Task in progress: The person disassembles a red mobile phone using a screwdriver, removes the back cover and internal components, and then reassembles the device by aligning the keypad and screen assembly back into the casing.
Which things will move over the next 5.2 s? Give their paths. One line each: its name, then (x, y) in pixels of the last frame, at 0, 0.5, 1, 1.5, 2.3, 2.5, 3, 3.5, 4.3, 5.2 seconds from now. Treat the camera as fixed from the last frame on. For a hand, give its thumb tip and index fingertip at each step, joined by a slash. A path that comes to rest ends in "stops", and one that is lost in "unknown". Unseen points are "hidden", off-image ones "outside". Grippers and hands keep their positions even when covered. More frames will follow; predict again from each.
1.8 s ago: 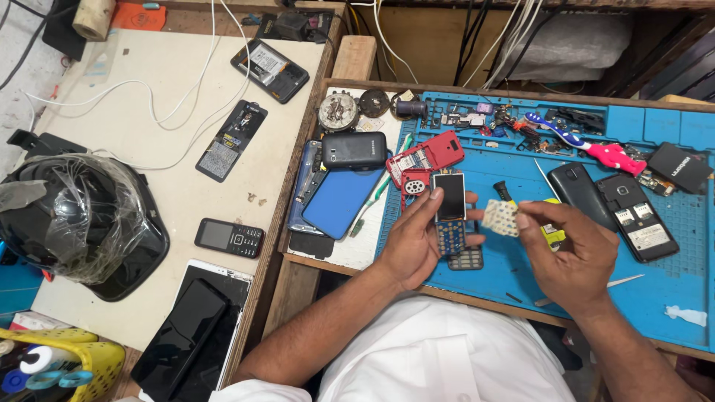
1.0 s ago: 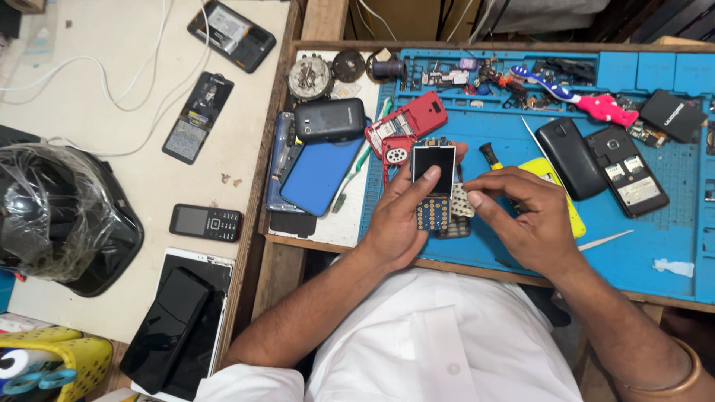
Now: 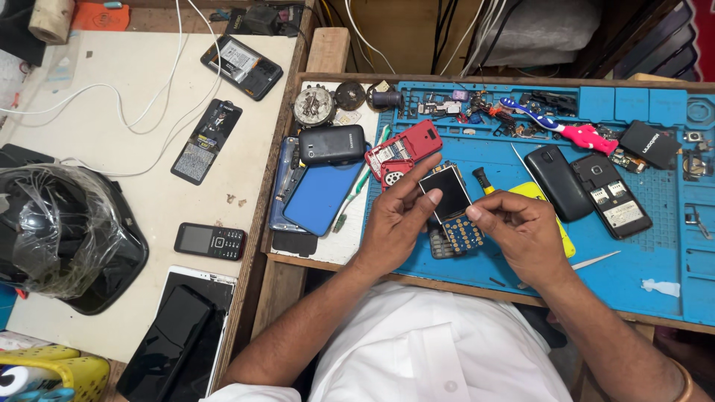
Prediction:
phone circuit board with screen: (451, 207) (460, 201) (458, 206) (445, 190) (441, 185) (440, 186) (439, 184) (440, 188) (445, 193) (446, 192)
white keypad membrane: hidden hidden hidden (483, 202) (449, 212) (448, 213) (453, 212) (454, 214) (458, 215) (460, 213)
left hand: (437, 197)/(438, 156) (436, 197)/(446, 177) (437, 196)/(441, 165) (421, 177)/(426, 161) (420, 176)/(423, 155) (419, 175)/(423, 156) (417, 174)/(419, 154) (419, 179)/(420, 158) (425, 183)/(426, 161) (425, 184)/(423, 161)
right hand: (472, 214)/(470, 213) (487, 205)/(479, 203) (480, 212)/(476, 211) (498, 203)/(499, 193) (454, 235)/(446, 230) (449, 237)/(452, 229) (446, 238)/(468, 193) (444, 238)/(460, 193) (456, 218)/(467, 191) (458, 215)/(467, 190)

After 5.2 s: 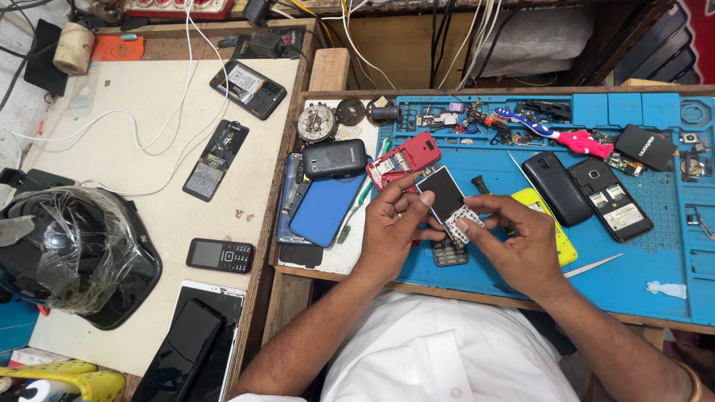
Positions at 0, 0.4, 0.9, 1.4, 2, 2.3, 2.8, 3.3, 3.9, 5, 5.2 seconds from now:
phone circuit board with screen: (448, 204) (455, 200) (451, 188) (452, 186) (460, 190) (457, 193) (456, 195) (460, 200) (448, 196) (458, 195) (458, 195)
left hand: (427, 198)/(425, 175) (455, 233)/(433, 162) (444, 218)/(423, 162) (441, 214)/(423, 164) (448, 221)/(431, 167) (450, 221)/(434, 171) (449, 221)/(429, 170) (450, 224)/(431, 173) (446, 215)/(428, 172) (461, 237)/(433, 169) (459, 233)/(432, 169)
right hand: (461, 227)/(468, 202) (478, 217)/(479, 194) (474, 222)/(478, 193) (482, 218)/(485, 211) (480, 221)/(487, 220) (480, 224)/(487, 222) (479, 221)/(485, 200) (480, 219)/(478, 213) (471, 229)/(468, 208) stops

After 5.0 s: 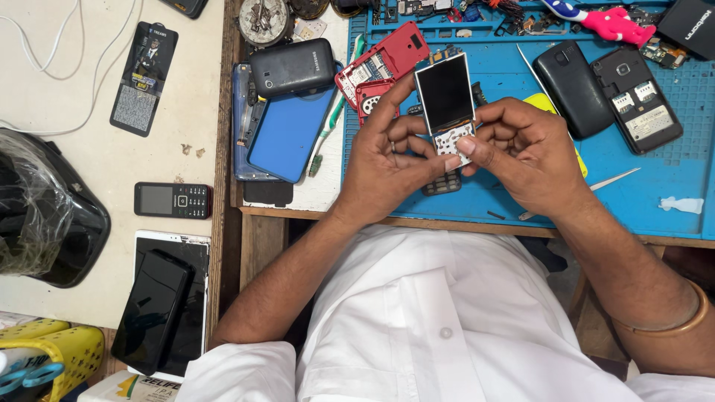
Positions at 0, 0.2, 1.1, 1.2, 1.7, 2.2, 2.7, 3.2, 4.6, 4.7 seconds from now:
phone circuit board with screen: (448, 107) (448, 108) (450, 113) (450, 122) (443, 125) (440, 124) (438, 123) (439, 120) (429, 105) (425, 102)
white keypad membrane: (454, 144) (454, 145) (453, 151) (457, 156) (452, 159) (449, 157) (449, 155) (449, 154) (439, 140) (436, 138)
left hand: (451, 164)/(415, 73) (449, 158)/(413, 73) (446, 165)/(414, 81) (444, 164)/(416, 86) (437, 156)/(414, 90) (434, 153)/(411, 88) (430, 149)/(409, 88) (433, 147)/(411, 88) (429, 141)/(403, 78) (426, 139)/(396, 75)
right hand: (468, 145)/(467, 126) (467, 146)/(465, 129) (464, 147)/(463, 139) (461, 146)/(459, 142) (457, 150)/(455, 145) (462, 143)/(458, 144) (464, 143)/(456, 136) (462, 143)/(458, 137) (479, 144)/(494, 58) (477, 147)/(493, 58)

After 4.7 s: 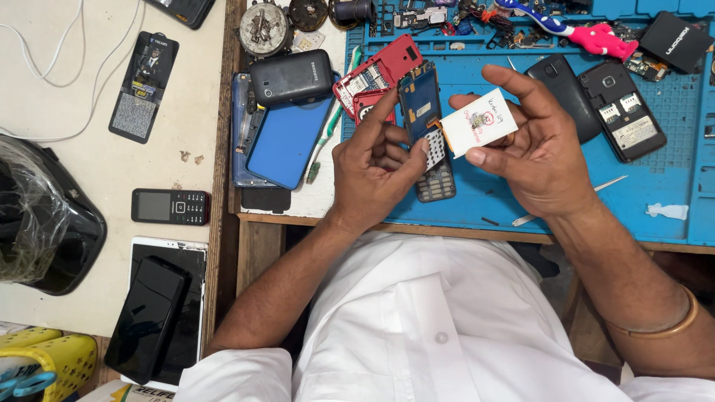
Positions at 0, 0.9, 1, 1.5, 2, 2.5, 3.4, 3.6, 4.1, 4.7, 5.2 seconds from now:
phone circuit board with screen: (422, 113) (423, 113) (422, 114) (431, 119) (442, 138) (445, 145) (436, 140) (441, 146) (441, 145) (437, 144) (440, 139)
white keypad membrane: (433, 147) (434, 147) (434, 148) (440, 157) (442, 183) (450, 182) (443, 173) (443, 183) (443, 182) (444, 181) (446, 176)
left hand: (424, 148)/(394, 87) (423, 147)/(393, 88) (423, 147)/(394, 88) (431, 153)/(405, 95) (435, 169)/(423, 108) (434, 173)/(423, 110) (430, 169)/(410, 108) (434, 179)/(418, 114) (435, 184)/(422, 118) (430, 172)/(412, 104) (432, 164)/(422, 103)
right hand: (474, 157)/(487, 72) (473, 165)/(490, 77) (472, 166)/(491, 79) (459, 158)/(491, 95) (436, 164)/(469, 95) (473, 132)/(462, 105) (465, 143)/(474, 100) (443, 168)/(473, 102) (434, 173)/(457, 119) (457, 148)/(449, 136) (460, 140)/(455, 133)

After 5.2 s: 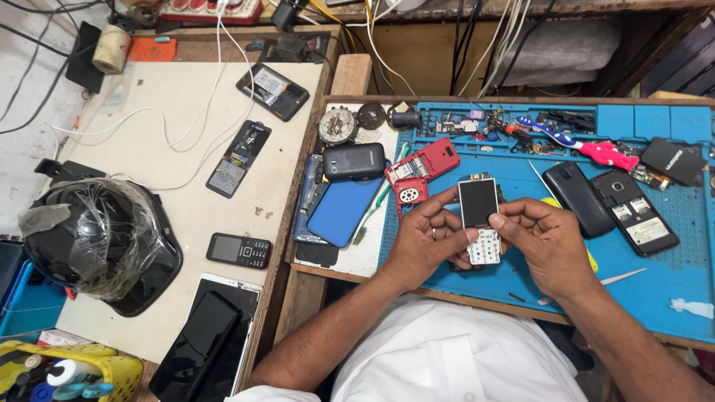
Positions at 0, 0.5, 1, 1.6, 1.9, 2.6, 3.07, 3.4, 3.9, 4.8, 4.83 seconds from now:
phone circuit board with screen: (479, 218) (483, 209) (481, 206) (481, 205) (485, 201) (519, 182) (519, 184) (522, 184) (518, 184) (524, 186) (524, 186)
white keypad membrane: (484, 248) (487, 240) (485, 235) (485, 235) (489, 231) (512, 212) (513, 215) (514, 214) (511, 213) (518, 209) (518, 209)
black phone front casing with keypad: (463, 265) (463, 265) (463, 265) (463, 265) (463, 265) (463, 265) (465, 243) (436, 224) (411, 216) (469, 219) (468, 216)
left hand: (472, 235)/(465, 188) (469, 226)/(465, 187) (470, 230)/(460, 183) (468, 228)/(460, 184) (470, 232)/(460, 182) (477, 255)/(448, 199) (475, 244)/(447, 211) (441, 200)/(430, 205) (395, 174)/(418, 192) (456, 219)/(456, 203) (455, 217)/(454, 200)
right hand: (497, 221)/(492, 215) (505, 212)/(497, 208) (498, 232)/(494, 202) (498, 233)/(495, 202) (504, 227)/(503, 198) (528, 208)/(529, 182) (527, 212)/(529, 185) (528, 211)/(529, 186) (521, 208)/(526, 185) (530, 204)/(536, 181) (529, 204)/(536, 181)

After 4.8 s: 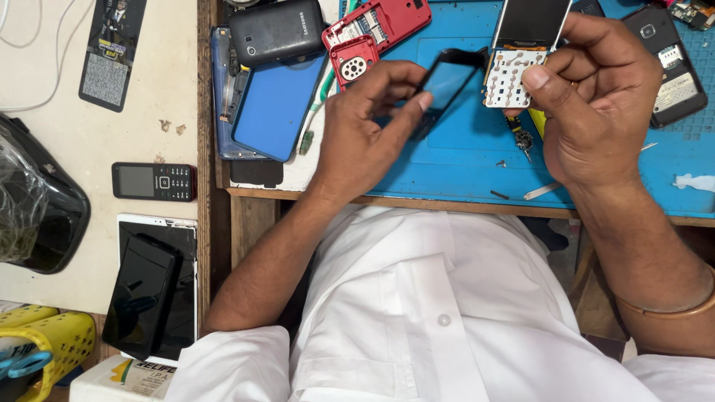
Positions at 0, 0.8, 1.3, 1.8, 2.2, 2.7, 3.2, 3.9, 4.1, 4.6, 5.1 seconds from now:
phone circuit board with screen: (524, 39) (470, 74) (462, 82) (440, 101) hidden hidden hidden (418, 81) (424, 84) (427, 85) (426, 92)
white keypad membrane: (512, 79) (470, 121) (459, 128) (447, 143) hidden hidden hidden hidden hidden hidden hidden
black phone front casing with keypad: (440, 95) (424, 96) (412, 109) (410, 114) (406, 118) (404, 119) (411, 126) (431, 98) (431, 96) (431, 90) (453, 71)
left hand: (423, 102)/(420, 76) (403, 83)/(402, 94) (384, 84)/(412, 65) (392, 87)/(400, 57) (394, 94)/(378, 39) (398, 91)/(372, 32) (358, 81)/(426, 53) (373, 69)/(442, 48) (373, 69)/(439, 49) (369, 78)/(387, 32) (423, 107)/(389, 30)
right hand: (530, 70)/(542, 28) (482, 116)/(485, 74) (473, 123)/(473, 82) (451, 142)/(448, 102) (444, 152)/(431, 113) (434, 148)/(419, 112) (441, 153)/(420, 120) (458, 121)/(463, 73) (432, 147)/(459, 67) (447, 132)/(456, 75) (476, 114)/(467, 71)

